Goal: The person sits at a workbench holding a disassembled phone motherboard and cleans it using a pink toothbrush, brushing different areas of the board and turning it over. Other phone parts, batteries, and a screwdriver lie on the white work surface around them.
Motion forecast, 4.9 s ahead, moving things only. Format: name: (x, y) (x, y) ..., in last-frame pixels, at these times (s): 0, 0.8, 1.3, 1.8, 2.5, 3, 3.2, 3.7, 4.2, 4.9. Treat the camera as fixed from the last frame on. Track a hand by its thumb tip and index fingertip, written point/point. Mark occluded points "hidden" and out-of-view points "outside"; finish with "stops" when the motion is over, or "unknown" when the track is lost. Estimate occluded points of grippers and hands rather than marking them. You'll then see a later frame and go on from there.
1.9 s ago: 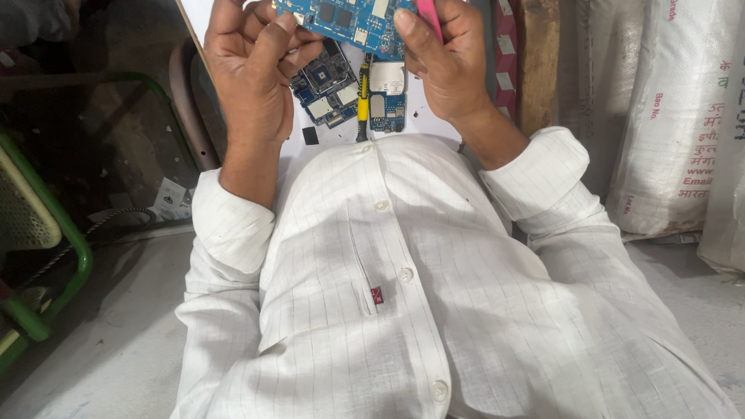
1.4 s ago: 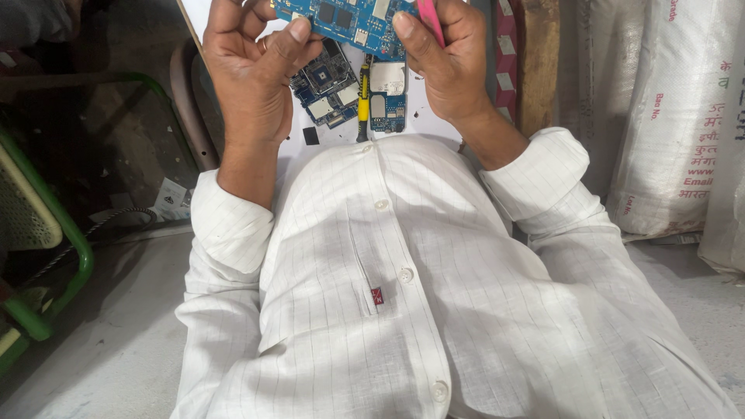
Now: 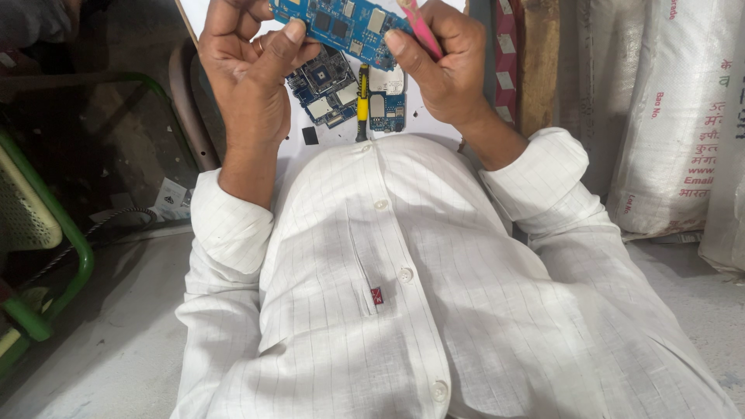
blue phone motherboard: (338, 26) (350, 21) (347, 11) (332, 8) (364, 10) (369, 13) (372, 14) (366, 11) (352, 12) (340, 7)
pink toothbrush: (411, 10) (436, 9) (439, 12) (443, 15) (435, 16) (443, 17) (443, 16) (474, 11) (461, 8) (455, 11)
left hand: (296, 27)/outside (296, 26)/outside (307, 28)/(289, 0) (327, 33)/(302, 26) (351, 44)/(329, 33) (356, 48)/(331, 39) (361, 52)/(335, 43) (339, 42)/(321, 25) (309, 30)/outside (319, 36)/outside
right hand: (395, 39)/(415, 58) (416, 16)/(414, 34) (436, 3)/(427, 28) (388, 33)/(417, 19) (381, 46)/(411, 42) (389, 41)/(418, 40) (394, 36)/(421, 43) outside/(441, 1) (436, 4)/(435, 26) (423, 5)/(421, 26)

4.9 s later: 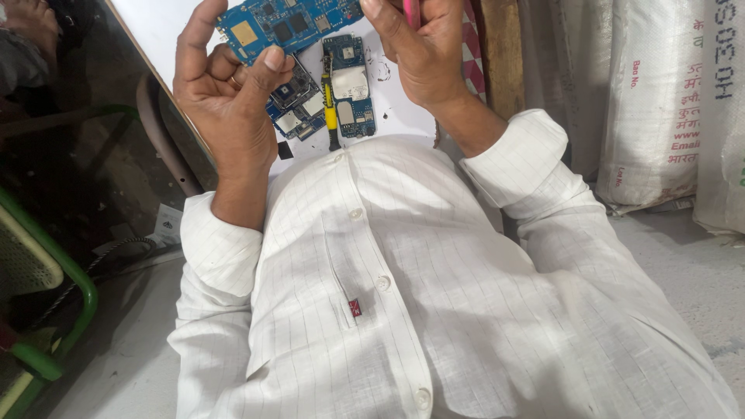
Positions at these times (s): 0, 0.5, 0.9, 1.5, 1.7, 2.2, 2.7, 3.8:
blue phone motherboard: (294, 20) (306, 24) (307, 19) (297, 32) (287, 47) (316, 66) (318, 59) (320, 68)
pink toothbrush: (411, 9) (412, 7) (410, 6) (381, 12) (348, 18) (354, 22) (366, 19) (358, 24)
left hand: (278, 51)/(227, 9) (284, 52)/(237, 1) (257, 43)/outside (223, 35)/(223, 14) (219, 34)/(221, 18) (256, 43)/(269, 27) (262, 46)/(273, 22) (267, 48)/(268, 39)
right hand: (377, 7)/(380, 28) (382, 9)/(387, 20) (378, 4)/(382, 14) (360, 43)/(350, 23) (342, 67)/(339, 52) (338, 59)/(338, 53) (341, 49)/(342, 45) (340, 61)/(345, 57)

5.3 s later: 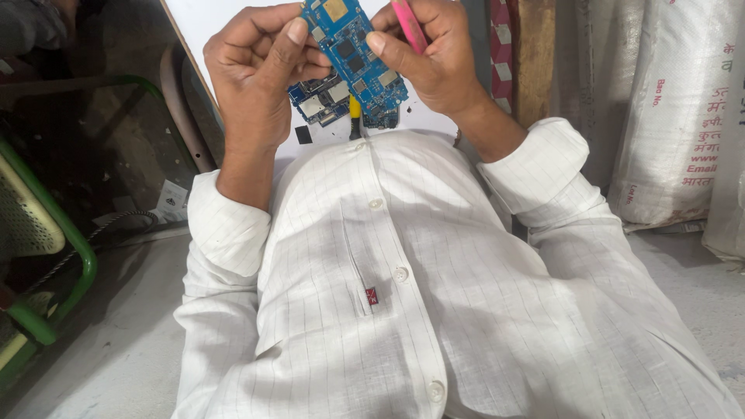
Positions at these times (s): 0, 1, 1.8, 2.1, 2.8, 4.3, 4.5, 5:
left hand: (298, 24)/(305, 10) (305, 34)/(302, 28) (311, 28)/(309, 4) (321, 37)/(311, 3) (320, 37)/(311, 8) (322, 37)/(314, 0) (325, 44)/(311, 7) (319, 40)/(312, 11)

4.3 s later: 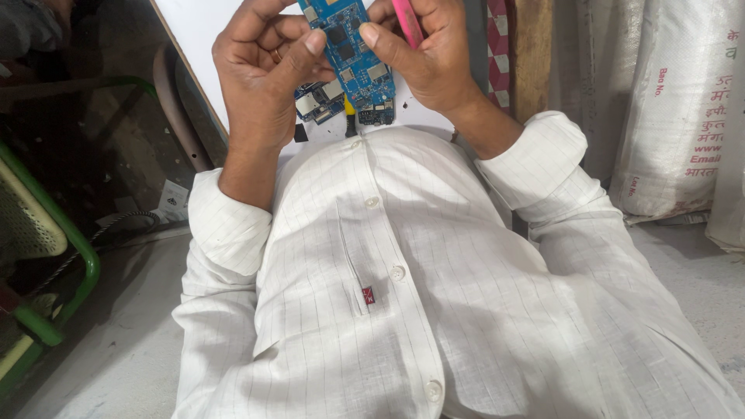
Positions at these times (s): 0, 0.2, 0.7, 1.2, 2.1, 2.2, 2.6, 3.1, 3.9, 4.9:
left hand: (315, 33)/outside (317, 41)/(302, 3) (311, 37)/(304, 7) (315, 38)/(302, 6) (319, 43)/(301, 4) (318, 45)/(301, 6) (315, 44)/(301, 8) (308, 34)/(306, 18) (296, 24)/outside (297, 25)/(297, 4)

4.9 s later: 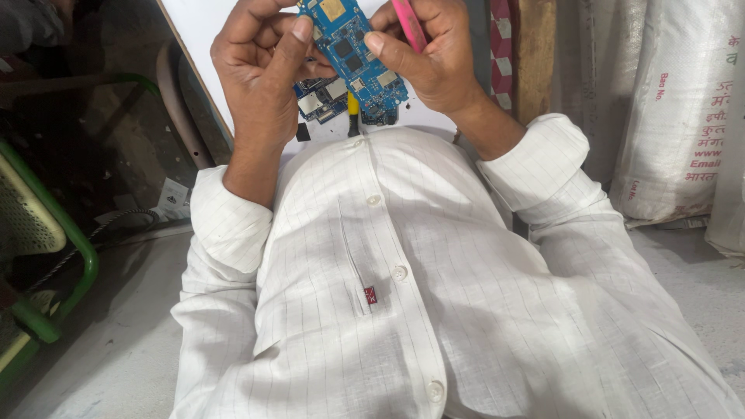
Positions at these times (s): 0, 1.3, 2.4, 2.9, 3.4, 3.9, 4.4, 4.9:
blue phone motherboard: (352, 50) (323, 13) (318, 10) (317, 26) (325, 8) (347, 7) (362, 7) (353, 3)
pink toothbrush: (404, 12) (411, 7) outside (410, 4) outside outside outside outside
left hand: (302, 24)/(302, 3) (262, 11)/outside (269, 11)/(265, 2) (268, 19)/(267, 7) (274, 12)/(268, 3) (316, 26)/(297, 33) (342, 43)/(324, 52) (318, 25)/(311, 36)
right hand: (372, 42)/(375, 37) (383, 29)/(375, 24) outside/(398, 22) (375, 35)/(383, 28) (378, 15)/(385, 21) (394, 2)/outside outside (391, 7)/outside

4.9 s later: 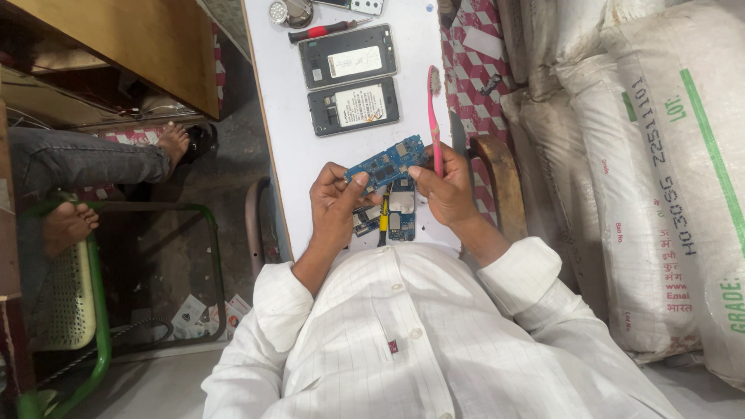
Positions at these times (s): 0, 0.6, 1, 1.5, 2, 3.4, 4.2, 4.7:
blue phone motherboard: (387, 164) (394, 170) (396, 172) (387, 169) (392, 173) (367, 168) (369, 172) (374, 176)
pink toothbrush: (434, 122) (439, 121) (443, 121) (429, 128) (426, 125) (397, 146) (384, 166) (387, 159)
left hand: (362, 175)/(355, 181) (376, 185)/(371, 180) (382, 186)/(373, 184) (371, 176)/(368, 166) (379, 186)/(373, 171) (348, 169)/(333, 146) (360, 174)/(339, 136) (364, 177)/(349, 140)
right hand: (411, 168)/(418, 156) (412, 159)/(416, 154) (412, 160)/(421, 155) (404, 168)/(406, 156) (400, 171)/(407, 159) (389, 180)/(389, 178) (380, 195)/(378, 196) (382, 196)/(373, 184)

